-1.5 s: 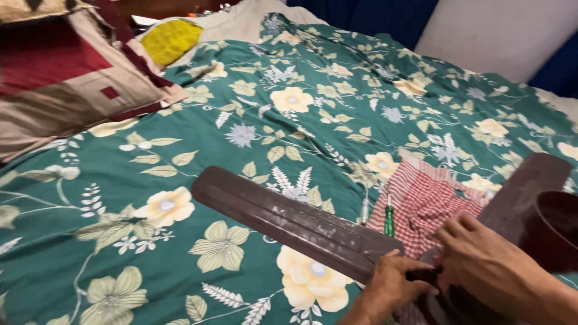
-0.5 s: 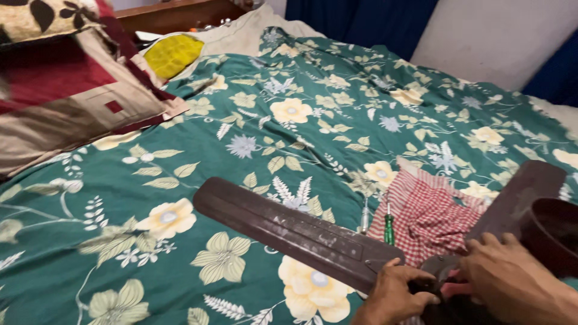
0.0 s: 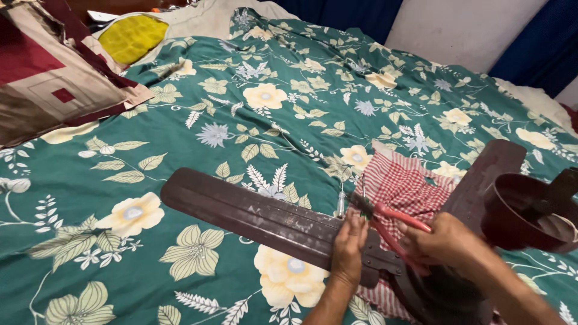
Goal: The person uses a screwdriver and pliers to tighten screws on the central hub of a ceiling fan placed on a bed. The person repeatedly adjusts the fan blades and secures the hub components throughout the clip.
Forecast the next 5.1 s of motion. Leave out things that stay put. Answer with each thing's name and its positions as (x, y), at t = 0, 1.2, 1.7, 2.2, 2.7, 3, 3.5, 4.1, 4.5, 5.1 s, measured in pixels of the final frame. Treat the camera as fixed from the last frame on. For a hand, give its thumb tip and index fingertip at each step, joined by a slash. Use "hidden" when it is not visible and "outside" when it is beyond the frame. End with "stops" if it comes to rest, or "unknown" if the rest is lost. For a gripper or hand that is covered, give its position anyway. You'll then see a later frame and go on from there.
dark brown ceiling fan: (443, 284) (435, 256) (438, 262) (442, 283) stops
red-handled pliers: (387, 222) (383, 202) stops
green-handled screwdriver: hidden (372, 205) (391, 207) (429, 242) (431, 241) (431, 240) (429, 242) (419, 238) (424, 246) (423, 246)
left hand: (348, 215)/(351, 208) (375, 214)/(354, 197) (380, 221)/(359, 196) (396, 251)/(398, 244) (401, 259)/(404, 256) (403, 260)/(404, 257) (392, 239)/(389, 223) (404, 250)/(382, 220) (395, 245)/(384, 224) (399, 265)/(400, 257)
right hand: (403, 230)/(414, 252) (370, 203)/(372, 210) (402, 212)/(408, 211) (426, 233)/(433, 221) (427, 233)/(431, 220) (436, 239)/(423, 226) (431, 242)/(422, 226) (419, 239)/(421, 226) (433, 251)/(428, 242) (434, 250)/(425, 244)

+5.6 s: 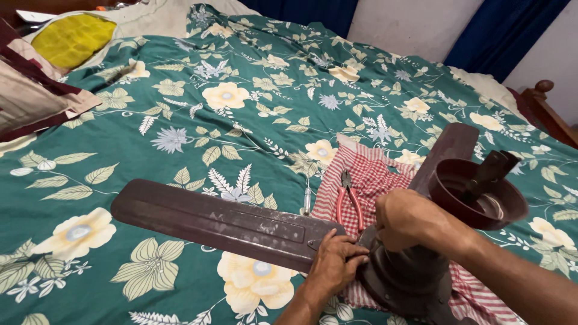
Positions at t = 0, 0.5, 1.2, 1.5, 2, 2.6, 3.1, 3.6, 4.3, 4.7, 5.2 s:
left hand: (365, 260)/(366, 252) (364, 259)/(364, 251) (362, 262)/(363, 254) (365, 264)/(364, 255) (365, 263)/(362, 255) (364, 260)/(362, 254) (365, 264)/(361, 254) (364, 261)/(362, 254) (366, 244)/(368, 238) (366, 241)/(367, 235) (368, 240)/(370, 234)
right hand: (389, 233)/(388, 234) (395, 241)/(379, 236) (391, 240)/(383, 236) (393, 240)/(389, 234) (393, 243)/(389, 241) (397, 243)/(384, 236) (390, 237)/(387, 234) (396, 238)/(385, 237) (396, 222)/(393, 218) (391, 215)/(393, 214) (385, 213)/(389, 203)

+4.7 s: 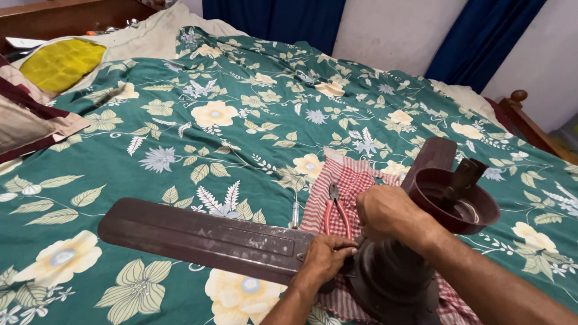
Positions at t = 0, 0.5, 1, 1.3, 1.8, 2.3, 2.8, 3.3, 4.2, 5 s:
dark brown ceiling fan: (393, 275) (395, 275) (397, 272) (397, 272) (381, 274) (386, 275) (402, 293) outside outside (430, 309)
green-handled screwdriver: hidden hidden hidden (369, 238) (374, 275) (382, 280) (399, 297) (417, 304) outside (498, 267)
left hand: (353, 251)/(355, 245) (355, 250)/(357, 243) (336, 246)/(328, 229) (328, 250)/(318, 246) (334, 319)/(320, 296) (335, 320)/(319, 298) (360, 320)/(343, 294) outside/(413, 314) outside (378, 303)/(377, 296)
right hand: (375, 224)/(377, 222) (369, 222)/(373, 212) (377, 228)/(379, 227) (380, 237)/(380, 232) (382, 278)/(385, 269) (388, 287)/(394, 276) (412, 291)/(411, 282) (422, 314)/(420, 289) outside (458, 265)/(465, 253)

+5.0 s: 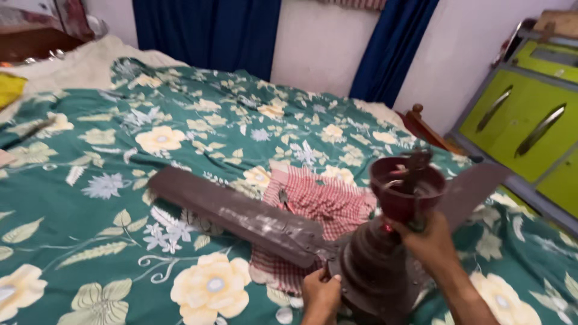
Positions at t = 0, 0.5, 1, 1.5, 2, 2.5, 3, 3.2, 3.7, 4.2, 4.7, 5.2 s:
dark brown ceiling fan: (377, 266) (340, 240) (346, 250) (339, 253) (346, 251) (346, 254) (342, 254) (343, 253) (342, 254) (345, 255) (345, 252) (350, 252)
green-handled screwdriver: (417, 217) (386, 187) (334, 238) (325, 228) (322, 217) stops
left hand: (338, 276)/(337, 271) (328, 268)/(319, 265) (323, 243)/(298, 207) (309, 247)/(309, 230) (312, 241)/(313, 234) stops
right hand: (390, 221)/(395, 212) (368, 199)/(378, 187) (338, 249)/(337, 230) (326, 229)/(331, 213) (322, 213)/(324, 200) (319, 210)/(326, 199) (314, 203)/(327, 199) (315, 202)/(330, 201) (314, 198)/(327, 199) (314, 214)/(321, 201) (317, 212)/(327, 200) (319, 212)/(328, 199)

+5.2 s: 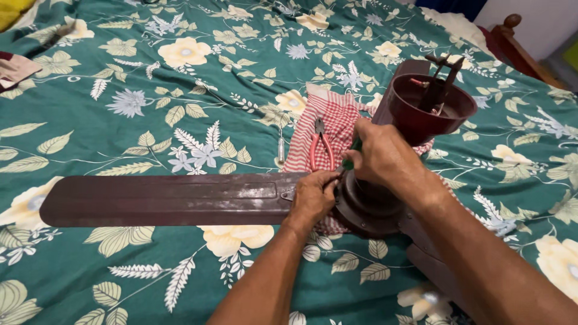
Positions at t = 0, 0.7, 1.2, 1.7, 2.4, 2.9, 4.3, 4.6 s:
dark brown ceiling fan: (375, 199) (373, 200) (371, 199) (371, 199) (367, 194) (364, 198) (369, 190) (367, 187)
green-handled screwdriver: (350, 160) (351, 160) (345, 163) (340, 164) (339, 161) hidden (344, 163) (342, 157)
right hand: (346, 154)/(359, 140) (348, 154)/(361, 147) (344, 157)/(354, 152) (347, 159)/(348, 156) (354, 162)/(351, 155) (345, 162)/(351, 154) (354, 164)/(342, 162) (351, 168)/(342, 163)

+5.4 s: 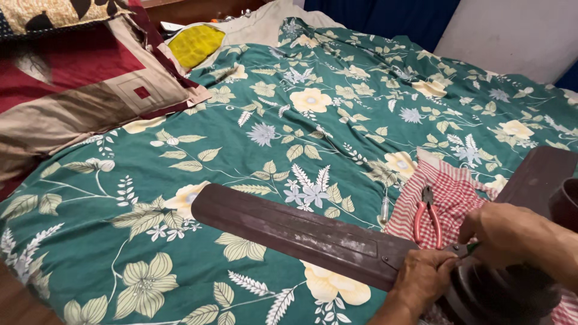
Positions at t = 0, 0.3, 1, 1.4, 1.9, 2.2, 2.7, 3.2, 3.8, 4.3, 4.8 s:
dark brown ceiling fan: (501, 284) (498, 294) (512, 308) (511, 303) (507, 298) (510, 302) (513, 303) (511, 304) (511, 305) (506, 304) (505, 303)
green-handled screwdriver: (472, 245) (468, 247) (481, 250) (483, 251) (482, 250) (482, 249) (481, 248) (481, 254) (476, 252) (477, 253) (492, 245)
left hand: (456, 260)/(455, 255) (453, 262)/(455, 256) (463, 270)/(465, 262) (464, 266)/(465, 258) (462, 263)/(465, 255) (462, 263)/(463, 257) (460, 263)/(462, 256) (459, 263)/(463, 256) (460, 265)/(462, 259) (458, 265)/(460, 257) (460, 269)/(461, 264)
right hand: (483, 254)/(471, 250) (482, 253)/(472, 252) (490, 257)/(475, 248) (499, 261)/(487, 254) (494, 250)/(496, 246) (497, 258)/(495, 251) (499, 256)/(485, 250) (500, 258)/(495, 254) (492, 253)/(478, 245) (493, 259)/(481, 250) (497, 258)/(486, 241)

